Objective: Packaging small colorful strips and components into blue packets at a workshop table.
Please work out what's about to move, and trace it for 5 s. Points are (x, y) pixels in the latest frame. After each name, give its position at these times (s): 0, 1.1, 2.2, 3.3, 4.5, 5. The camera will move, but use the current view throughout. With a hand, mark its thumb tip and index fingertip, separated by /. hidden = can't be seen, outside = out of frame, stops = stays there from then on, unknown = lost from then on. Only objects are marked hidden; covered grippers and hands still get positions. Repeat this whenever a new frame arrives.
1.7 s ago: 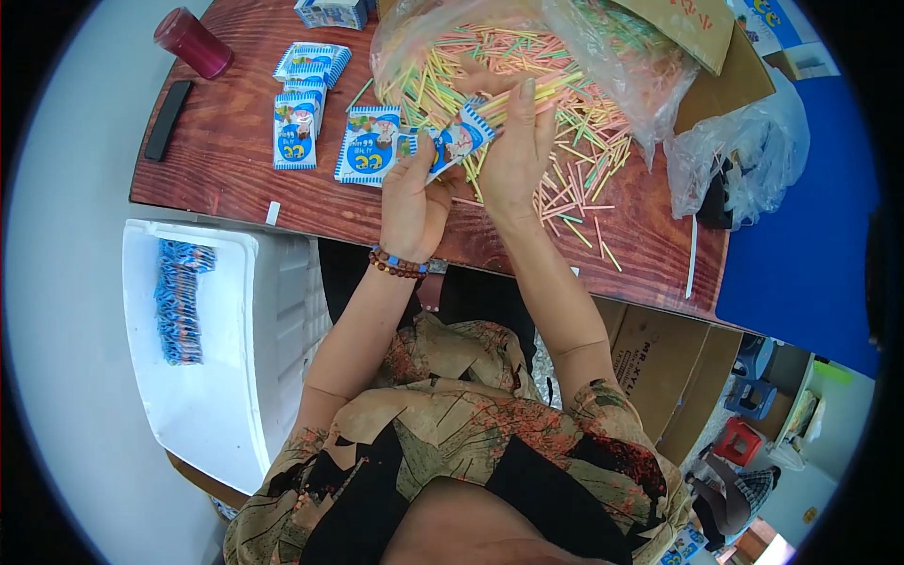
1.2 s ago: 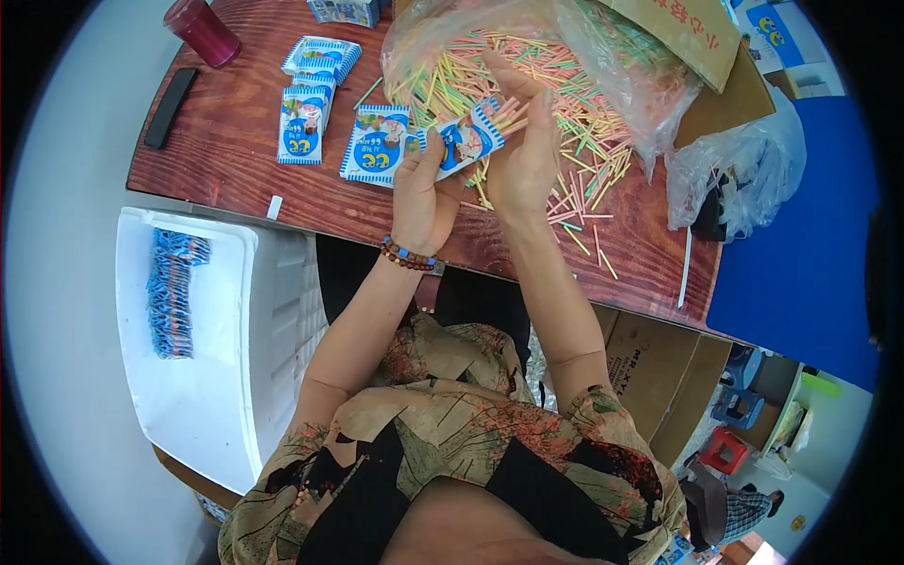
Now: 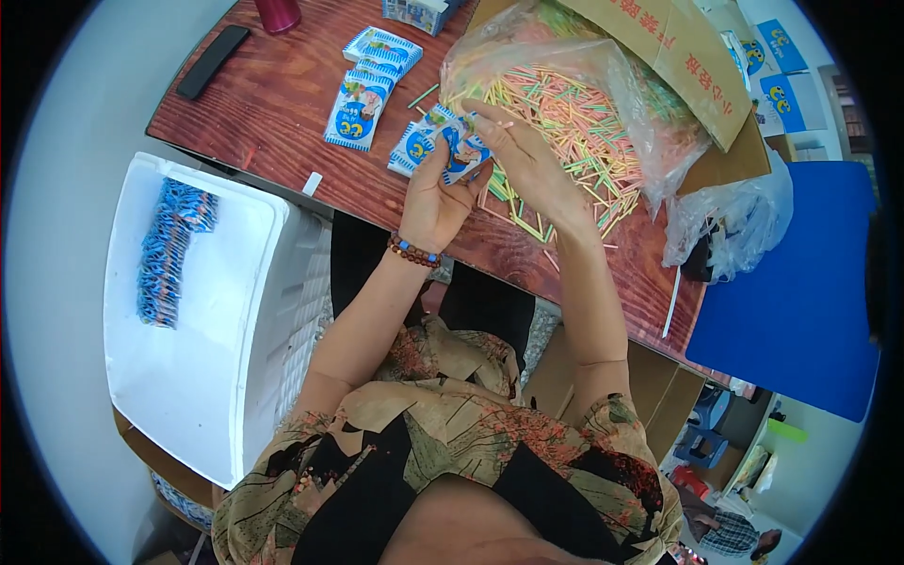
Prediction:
blue and white candy packet: (458, 144) (385, 113) (355, 138) (350, 129) stops
blue and white candy packet: (412, 148) (412, 148) (412, 148) (432, 143) (482, 204) (495, 200)
left hand: (436, 140)/(455, 129) (350, 128)/(370, 100) (321, 145)/(341, 119) (416, 160)/(399, 140) (464, 190)/(466, 178) (462, 180)/(467, 179)
right hand: (482, 125)/(469, 109) (413, 113)/(401, 111) (377, 108)/(369, 95) (454, 128)/(472, 115) (505, 205)/(502, 205) (526, 196)/(514, 204)

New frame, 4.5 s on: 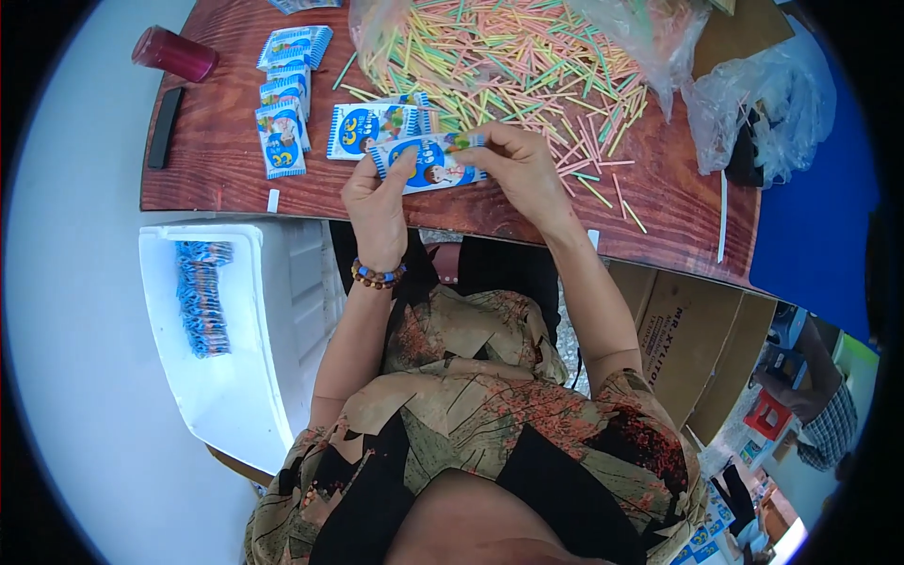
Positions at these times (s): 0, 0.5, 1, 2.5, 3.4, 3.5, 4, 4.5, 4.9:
blue and white candy packet: (429, 162) (439, 154) (449, 160) (418, 164) (419, 168) (423, 168) (416, 160) stops
bunch of colorful candy straws: hidden hidden hidden hidden (545, 32) (534, 37) (530, 45) (511, 73) (543, 30)
left hand: (407, 154)/(407, 140) (399, 145)/(408, 140) (409, 142)/(427, 139) (388, 153)/(407, 159) (389, 159)/(408, 161) stops
right hand: (461, 152)/(460, 153) (479, 135)/(469, 148) (458, 193)/(445, 172) (520, 60)/(511, 47) (537, 25)/(522, 22) (519, 35)/(510, 30) (520, 43)/(514, 41) (507, 89)/(512, 75) (527, 42)/(516, 36)

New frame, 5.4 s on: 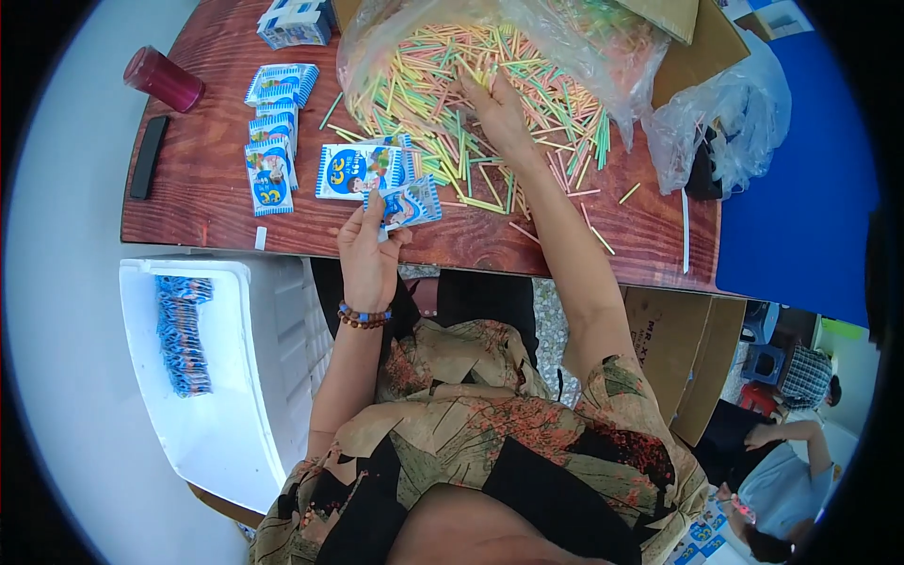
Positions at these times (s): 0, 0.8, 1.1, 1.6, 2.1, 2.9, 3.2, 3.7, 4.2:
blue and white candy packet: (404, 206) (425, 161) (424, 158) (423, 139) (412, 119) (265, 181) (259, 183) (264, 191) (264, 191)
bunch of colorful candy straws: (482, 76) (510, 125) (502, 137) (469, 109) hidden hidden hidden hidden hidden
left hand: (370, 197)/(389, 197) (388, 158)/(409, 161) (385, 155)/(406, 158) (387, 141)/(407, 142) (378, 128)/(401, 113) (257, 216)/(253, 192) (271, 216)/(246, 203) (349, 168)/(319, 151) (338, 164)/(319, 168)
right hand: (468, 79)/(459, 75) (525, 103)/(487, 89) (500, 123)/(473, 100) (472, 101)/(439, 79) (499, 95)/(472, 84) (285, 148)/(296, 146) (288, 143)/(304, 135) (400, 127)/(415, 115) (375, 134)/(383, 126)

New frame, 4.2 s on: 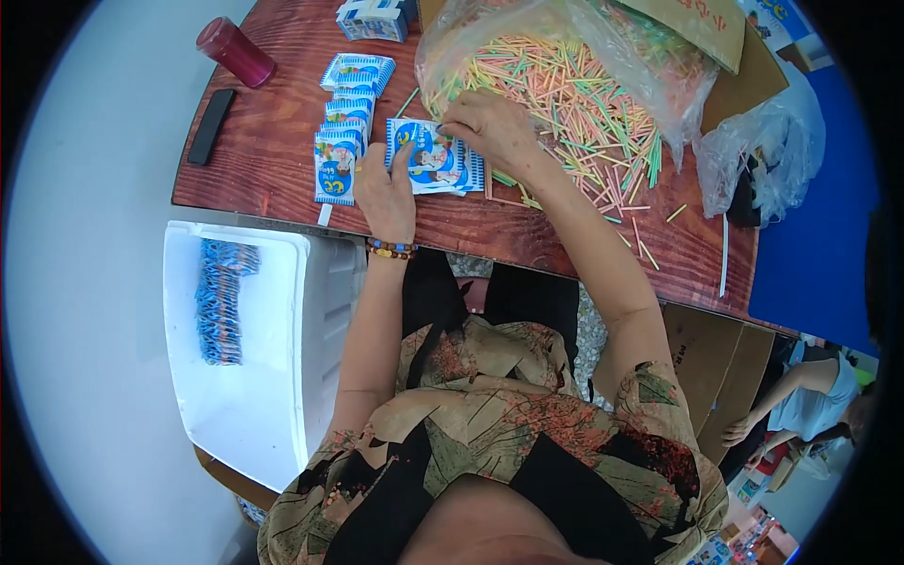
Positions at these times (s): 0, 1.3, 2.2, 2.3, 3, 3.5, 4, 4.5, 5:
blue and white candy packet: (425, 153) (448, 167) (459, 170) (459, 169) (451, 170) (456, 170) (460, 173) stops
left hand: (409, 154)/(391, 156) (420, 157)/(424, 155) (425, 166)/(441, 173) (421, 168)/(435, 175) (418, 171)/(432, 173) (419, 173)/(433, 176) stops
right hand: (449, 130)/(456, 124) (470, 155)/(466, 160) (523, 160)/(517, 142) (575, 116)/(583, 113) (577, 136)/(592, 117) (583, 172)/(590, 135) (585, 145)/(591, 132) (570, 112)/(581, 105) (596, 98)/(587, 97)

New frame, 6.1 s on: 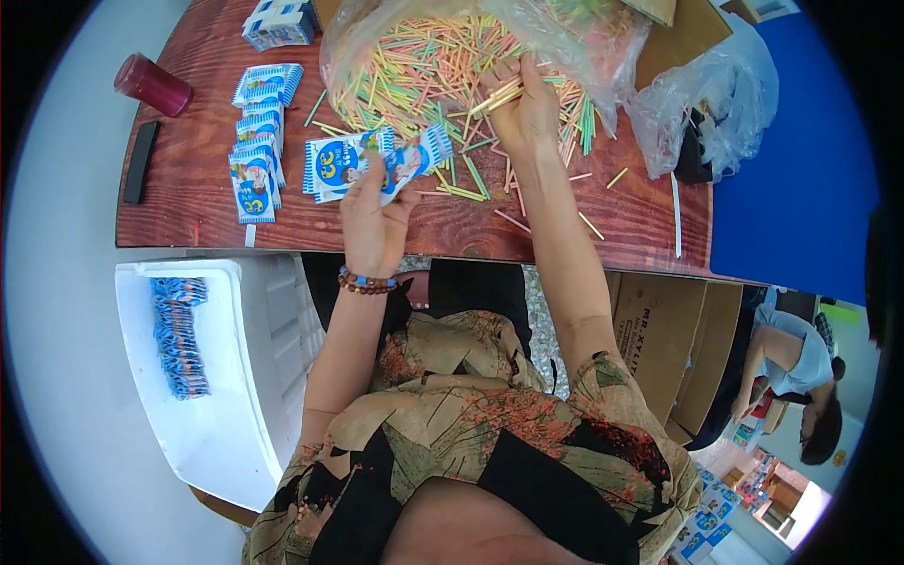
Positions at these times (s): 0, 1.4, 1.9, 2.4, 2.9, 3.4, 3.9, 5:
blue and white candy packet: (411, 160) (420, 132) (435, 112) (418, 98) (371, 107) (274, 175) (254, 191) (257, 196)
blue and white candy packet: (340, 162) (340, 162) (340, 162) (340, 162) (340, 162) (340, 162) (340, 162) (365, 157)
bunch of colorful candy straws: (501, 96) (478, 91) hidden hidden hidden hidden hidden hidden
left hand: (372, 159)/(390, 162) (381, 127)/(403, 128) (394, 104)/(421, 104) (378, 104)/(399, 90) (336, 125)/(354, 100) (262, 209)/(245, 197) (276, 214)/(249, 202) (341, 155)/(343, 149)
right hand: (533, 52)/(526, 60) (473, 72)/(457, 76) (471, 54)/(439, 46) (451, 70)/(447, 47) (389, 99)/(383, 86) (283, 160)/(292, 162) (369, 134)/(386, 120) (390, 144)/(387, 142)

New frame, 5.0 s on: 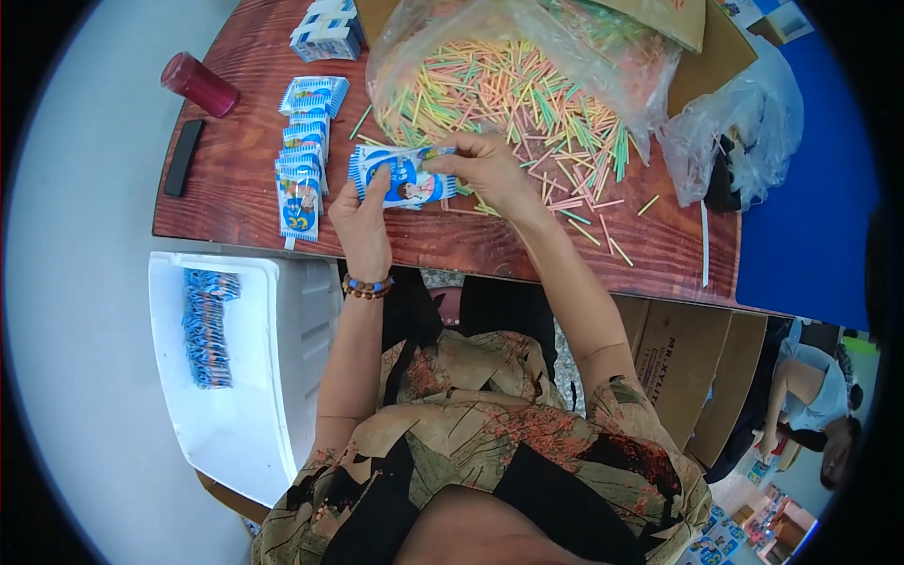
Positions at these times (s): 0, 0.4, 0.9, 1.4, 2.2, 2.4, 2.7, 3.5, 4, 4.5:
blue and white candy packet: (405, 175) (405, 172) (370, 162) (414, 197) (409, 178) (433, 176) (417, 175) (419, 179) stops
left hand: (382, 172)/(384, 166) (385, 168)/(388, 162) (341, 166)/(348, 166) (397, 191)/(396, 181) (392, 174)/(404, 175) (405, 170)/(423, 174) (382, 178)/(401, 183) (387, 187)/(403, 191) stops
right hand: (430, 164)/(427, 162) (432, 165)/(429, 158) (429, 136)/(431, 126) (432, 182)/(427, 174) (503, 146)/(486, 153) (467, 193)/(463, 181) (592, 167)/(580, 141) (562, 139)/(545, 118) (564, 130)/(559, 113) (539, 94)/(536, 87)

